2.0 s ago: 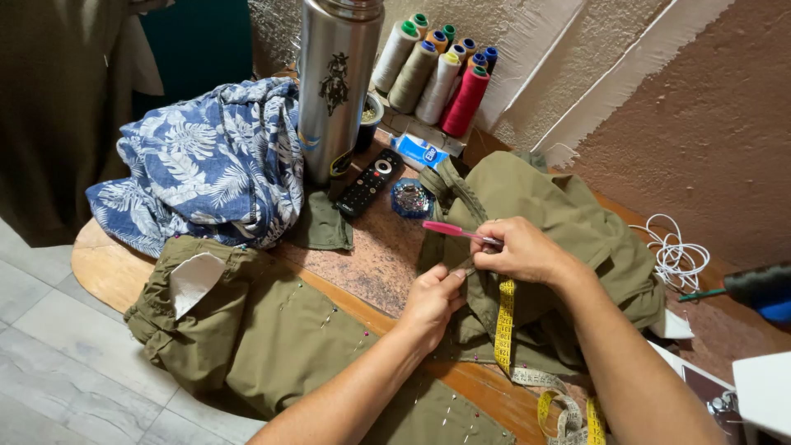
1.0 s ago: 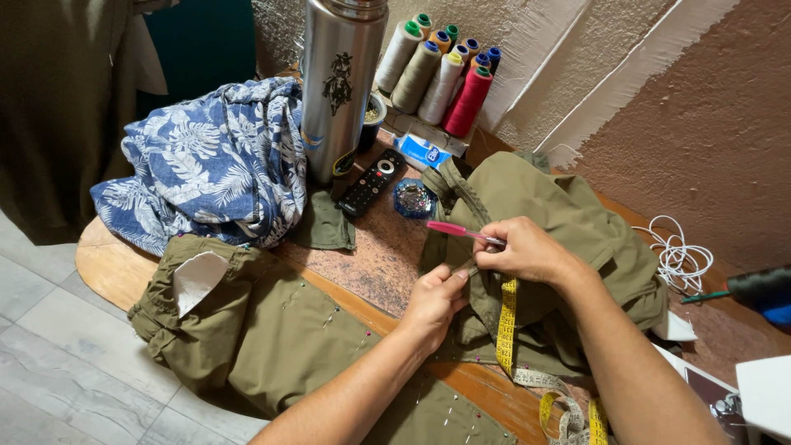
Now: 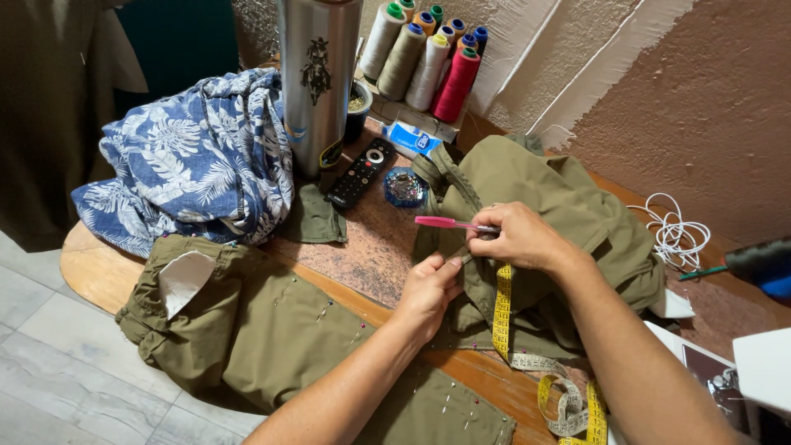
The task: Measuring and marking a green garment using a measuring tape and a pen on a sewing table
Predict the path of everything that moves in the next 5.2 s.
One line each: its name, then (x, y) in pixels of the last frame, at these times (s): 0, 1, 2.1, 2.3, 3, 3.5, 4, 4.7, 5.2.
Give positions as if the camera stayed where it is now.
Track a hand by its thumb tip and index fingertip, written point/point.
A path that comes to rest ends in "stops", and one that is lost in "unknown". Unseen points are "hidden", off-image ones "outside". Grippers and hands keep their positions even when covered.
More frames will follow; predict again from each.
pink pen: (456, 225) (458, 223) (551, 314) (551, 354) (529, 379) (540, 436) (545, 433) (568, 441) (576, 441)
yellow and white measuring tape: (504, 336) (506, 334) (577, 408) (567, 434) outside outside outside outside outside
olive green garment with zipper: (544, 235) (546, 234) (538, 250) stops
left hand: (466, 254)/(464, 259) (462, 259)/(460, 264) (477, 338)/(482, 305) (498, 399)/(508, 383) (493, 413)/(493, 416) (418, 387)/(419, 397) (439, 384)/(436, 382) (463, 393)/(457, 393) (465, 395)/(456, 393)
right hand: (464, 249)/(475, 244) (467, 251)/(475, 246) (528, 354)/(528, 352) (526, 388)/(530, 393) (504, 410)/(503, 414) outside outside outside outside

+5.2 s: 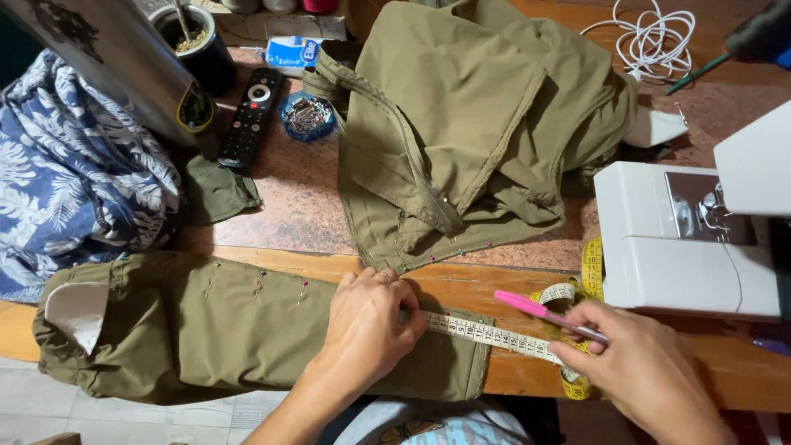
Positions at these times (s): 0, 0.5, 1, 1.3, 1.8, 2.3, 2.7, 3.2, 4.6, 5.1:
pink pen: (550, 316) (454, 393) (421, 373) (438, 374) (520, 315) (443, 258) (439, 268) (443, 274) (436, 293) (381, 265)
yellow and white measuring tape: (529, 342) (567, 328) (563, 328) (559, 333) (482, 349) (523, 311) (530, 305) (533, 306) (448, 326) (453, 316)
left hand: (417, 314)/(410, 314) (416, 316)/(409, 315) (401, 314)/(399, 297) (424, 437)/(420, 344) (422, 430)/(415, 332) (415, 390)/(415, 330) (411, 382)/(416, 328) (417, 385)/(417, 327) (403, 388)/(417, 347) (398, 385)/(416, 355)
right hand: (553, 348)/(572, 336) (510, 383)/(463, 346) (461, 360)/(433, 328) (467, 366)/(436, 325) (538, 317)/(542, 289) (391, 295)/(397, 291) (392, 298)/(396, 296) (391, 303)/(396, 301) (452, 323)/(453, 322) (407, 295)/(415, 283)

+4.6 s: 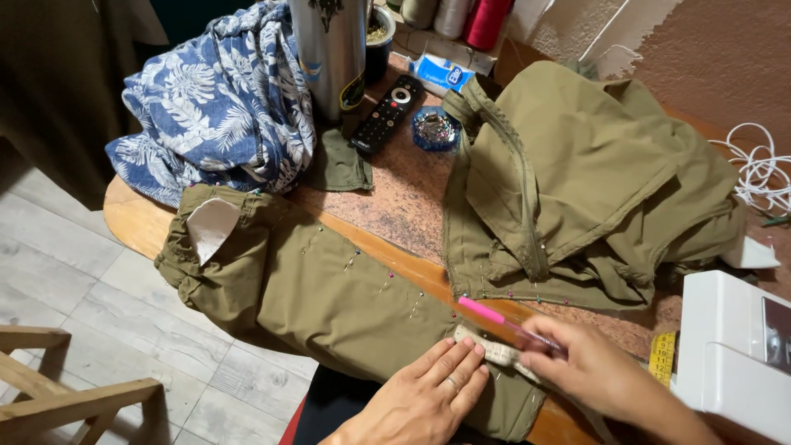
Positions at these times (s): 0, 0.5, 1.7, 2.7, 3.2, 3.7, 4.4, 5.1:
pink pen: (510, 326) (469, 282) (455, 269) (454, 268) (454, 267) (453, 268) (532, 222) (526, 331)
yellow and white measuring tape: (519, 361) (530, 353) (523, 345) (524, 345) (522, 346) (522, 346) (515, 339) (486, 292)
left hand: (464, 403)/(485, 370) (459, 399)/(481, 377) (465, 397)/(484, 368) (480, 386)/(490, 354) (491, 379)/(499, 348) (490, 373)/(491, 347) (485, 372)/(497, 349) (497, 386)/(499, 364)
right hand: (520, 360)/(520, 359) (487, 318)/(496, 310) (470, 305)/(481, 301) (471, 303)/(483, 299) (471, 305)/(484, 299) (468, 306)/(482, 301) (503, 259)/(511, 281) (474, 343)/(464, 334)

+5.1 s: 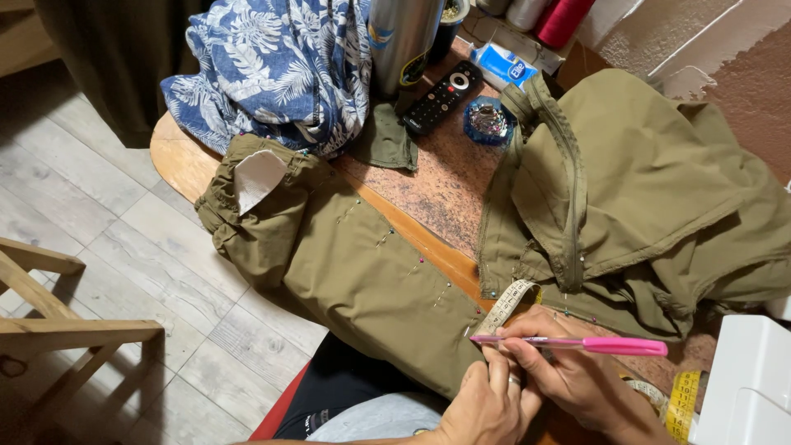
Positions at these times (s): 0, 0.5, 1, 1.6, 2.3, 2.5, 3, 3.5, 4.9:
pink pen: (571, 344) (570, 342) (570, 340) (568, 337) (556, 258) (521, 258) (585, 292) (616, 294) (612, 251)
yellow and white measuring tape: (519, 297) (518, 297) (517, 297) (518, 295) (551, 352) (555, 357) (583, 363) (615, 337) (581, 285)
left hand: (517, 392)/(521, 372) (516, 390)/(525, 366) (516, 388)/(527, 361) (516, 390)/(522, 366) (513, 381)/(528, 357) (526, 388)/(525, 355) (540, 385)/(528, 331) (563, 318)/(550, 319) (525, 171)/(512, 167)
right hand: (513, 345)/(501, 335) (514, 345)/(500, 336) (515, 342)/(499, 337) (513, 340)/(496, 337) (572, 284)/(554, 280) (528, 300)/(535, 277) (575, 331)/(594, 333) (585, 358)/(602, 327) (583, 284)/(585, 279)

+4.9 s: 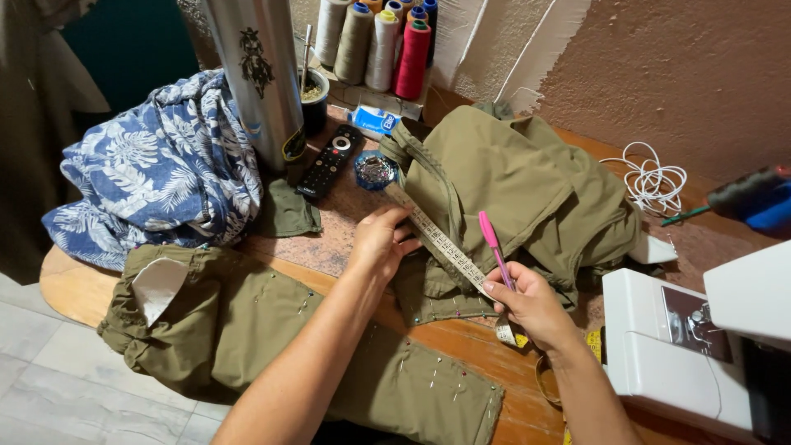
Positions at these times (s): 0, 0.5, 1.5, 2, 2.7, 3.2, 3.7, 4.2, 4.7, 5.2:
pink pen: (497, 251) (506, 252) (540, 259) (581, 245) (549, 263) (541, 260) (536, 263) (533, 265) (529, 266) (524, 265)
yellow and white measuring tape: (484, 287) (477, 288) (503, 291) (532, 278) (516, 293) (534, 333) (534, 335) (533, 332) (532, 331) (531, 326)
olive green garment with zipper: (509, 210) (510, 210) (513, 206) (526, 204) (506, 209) stops
left hand: (411, 206)/(404, 203) (409, 211)/(402, 208) (424, 215)/(414, 218) (448, 178)/(440, 173) (374, 196)/(369, 199) (471, 287)/(454, 282) (486, 333)/(469, 304) (492, 294)/(484, 297) (501, 297)/(490, 296) (495, 294)/(489, 294)
right hand: (483, 285)/(486, 281) (475, 291)/(496, 282) (512, 299)/(519, 289) (547, 291)/(551, 273) (519, 297)/(517, 277) (517, 301)/(511, 282) (514, 305)/(508, 283) (514, 306)/(505, 286) stops

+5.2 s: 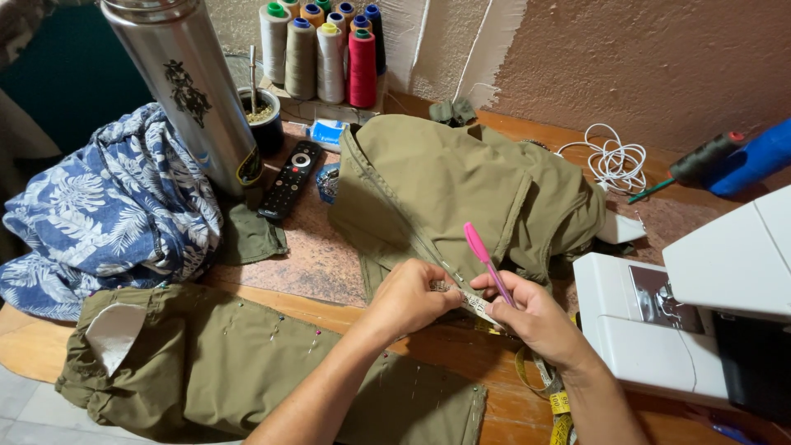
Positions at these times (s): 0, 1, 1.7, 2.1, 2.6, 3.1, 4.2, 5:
pink pen: (488, 263) (485, 266) (497, 265) (510, 261) (506, 268) (504, 270) (504, 269) (485, 259)
yellow and white measuring tape: (499, 324) (497, 326) (485, 318) (483, 308) (477, 306) (476, 306) (475, 306) (458, 302)
left hand: (459, 297)/(454, 298) (469, 301)/(455, 303) (426, 292)/(409, 295) (396, 265)/(394, 266) (391, 252)/(385, 251) (391, 252)/(365, 247) (404, 254)/(392, 254) (396, 246)/(386, 252)
right hand: (488, 304)/(471, 287) (481, 306)/(468, 287) (485, 305)/(479, 288) (494, 302)/(491, 286) (492, 305)/(485, 293) (491, 308)/(483, 298) (492, 308)/(481, 296) (468, 308)/(476, 289)

